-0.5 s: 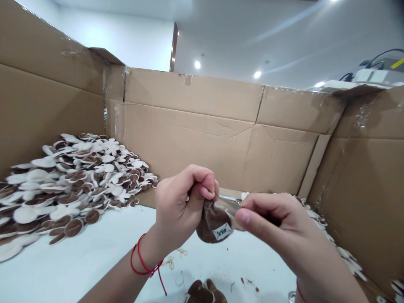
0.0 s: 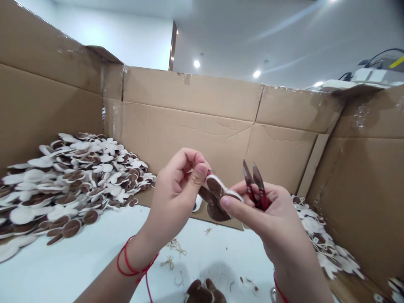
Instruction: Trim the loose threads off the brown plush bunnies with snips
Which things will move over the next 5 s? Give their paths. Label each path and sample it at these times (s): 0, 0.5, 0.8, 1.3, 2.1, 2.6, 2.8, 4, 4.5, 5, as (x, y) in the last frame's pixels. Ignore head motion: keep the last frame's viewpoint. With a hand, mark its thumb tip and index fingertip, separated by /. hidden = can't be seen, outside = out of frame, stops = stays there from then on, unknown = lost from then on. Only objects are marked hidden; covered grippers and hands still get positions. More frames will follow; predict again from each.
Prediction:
red-handled thread snips: (256, 189) (247, 187) (247, 207) (250, 208) (250, 211) (256, 204) (255, 183) (257, 186) (242, 189) (260, 185)
brown plush bunny with label: (217, 199) (223, 195) (217, 191) (220, 193) (221, 200) (220, 194) (226, 190) (225, 191) (217, 197) (216, 185)
left hand: (211, 163)/(205, 174) (229, 176)/(221, 183) (227, 177)/(220, 181) (225, 180)/(220, 184) (229, 182)/(225, 191) (224, 174)/(220, 182) (222, 173)/(217, 179) (226, 179)/(225, 183) (230, 177)/(227, 191) (215, 164)/(212, 171)
right hand: (219, 199)/(226, 208) (236, 193)/(238, 203) (235, 207)/(240, 233) (235, 207)/(241, 232) (236, 214)/(242, 237) (241, 205)/(256, 234) (255, 181)/(241, 216) (227, 186)/(229, 193) (224, 191)/(226, 207) (235, 186)/(244, 211)

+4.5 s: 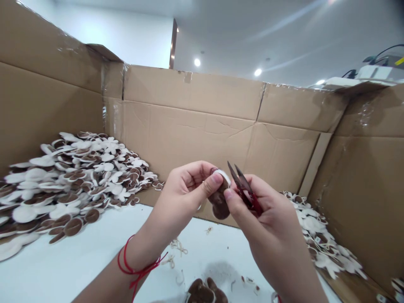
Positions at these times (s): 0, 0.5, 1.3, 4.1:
red-handled thread snips: (244, 189) (263, 185) (266, 184) hidden
brown plush bunny with label: (219, 197) (217, 185) (222, 195) (125, 249)
left hand: (233, 176)/(228, 191) (217, 163)/(213, 170) (226, 174)/(222, 185) (134, 255)/(137, 246)
right hand: (225, 190)/(228, 207) (238, 186)/(246, 211) (234, 190)/(235, 187) unknown

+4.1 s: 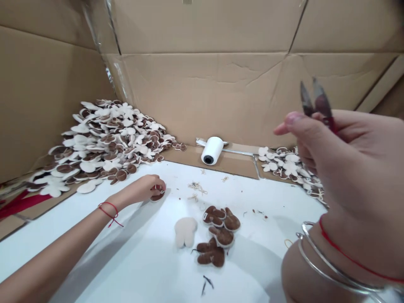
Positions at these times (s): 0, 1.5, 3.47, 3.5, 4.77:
red-handled thread snips: hidden (221, 253) (237, 235) (240, 231) (239, 256)
brown plush bunny with label: (157, 189) (202, 235) (215, 232) (216, 230) (215, 228)
left hand: (164, 193)/(165, 188) (207, 268)/(206, 284) (213, 232)/(197, 248) (212, 230)/(197, 247) (217, 256)/(212, 254)

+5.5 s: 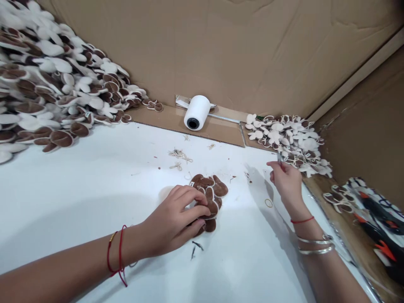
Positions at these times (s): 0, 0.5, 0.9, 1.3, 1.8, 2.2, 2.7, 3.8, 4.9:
red-handled thread snips: (280, 161) (290, 157) (302, 154) (246, 182) (235, 186) (227, 207) (221, 217) (223, 213) (226, 218)
brown plush bunny with label: hidden hidden (277, 157) (215, 203) (208, 206) (204, 200) (204, 218) (217, 244) (228, 263)
cream ribbon bow: hidden hidden (282, 157) (220, 203) (210, 202) (203, 199) (200, 212) (195, 224) (180, 159)
left hand: (198, 218)/(209, 217) (196, 212)/(207, 215) (194, 210)/(205, 213) (200, 214)/(205, 185) (205, 221)/(202, 199) (206, 214)/(194, 198) (207, 227)/(197, 219) (214, 231)/(214, 246) (186, 170)/(187, 153)
right hand: (269, 162)/(267, 165) (301, 158)/(307, 156) (282, 155)/(282, 156) (224, 191)/(220, 189) (227, 183)/(210, 186) (201, 221)/(206, 214) (204, 222)/(208, 225) (203, 239)/(216, 225) (230, 263)/(227, 238)

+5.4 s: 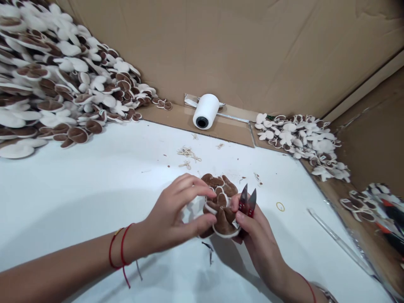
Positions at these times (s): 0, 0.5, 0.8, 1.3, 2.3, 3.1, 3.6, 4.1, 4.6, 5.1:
red-handled thread snips: (246, 208) (241, 216) (250, 212) (229, 227) (223, 228) (219, 226) (238, 206) (247, 219) (247, 211) (250, 221)
brown plush bunny with label: (223, 220) (213, 218) (215, 220) (209, 210) (204, 209) (204, 211) (211, 216) (217, 212) (216, 213) (213, 206)
left hand: (213, 216)/(217, 198) (223, 239)/(219, 201) (223, 243)/(216, 203) (206, 209)/(206, 204) (206, 210)/(194, 220) (205, 212)/(191, 220) (211, 219)/(203, 217) (219, 222)/(208, 225) (217, 210)/(219, 218) (210, 199)/(210, 212)
right hand: (233, 210)/(232, 215) (223, 217)/(225, 219) (258, 198)/(237, 211) (225, 223)/(227, 246) (218, 217)/(225, 251) (217, 218)/(224, 251) (229, 219)/(228, 219) (216, 222)/(222, 223) (229, 208)/(226, 210) (221, 221)/(233, 222)

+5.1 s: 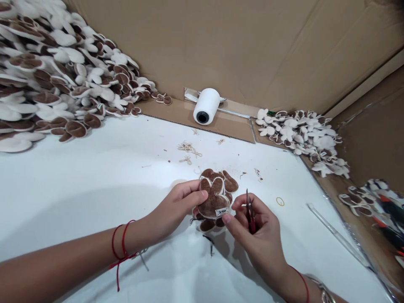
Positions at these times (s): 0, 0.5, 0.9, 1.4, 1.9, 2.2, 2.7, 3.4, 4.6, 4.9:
red-handled thread snips: (250, 214) (235, 214) (235, 220) (242, 213) (240, 214) (239, 210) (248, 209) (254, 209) (315, 155) (276, 169)
brown plush bunny with label: (213, 199) (206, 203) (208, 204) (213, 212) (221, 215) (217, 212) (216, 213) (215, 212) (208, 207) (214, 223)
left hand: (210, 193)/(210, 206) (223, 220)/(217, 217) (221, 217)/(220, 226) (222, 228)/(227, 220) (222, 228)/(207, 243) (219, 224)/(211, 241) (223, 222)/(211, 242) (231, 220)/(210, 244) (212, 209)/(214, 213) (213, 230)/(227, 230)
right hand: (221, 214)/(233, 216) (213, 215)/(225, 221) (217, 221)/(221, 237) (223, 217)/(230, 232) (218, 217)/(226, 234) (217, 217)/(224, 231) (225, 219)/(233, 233) (232, 218)/(240, 231) (299, 157)/(302, 166) (262, 170)/(262, 176)

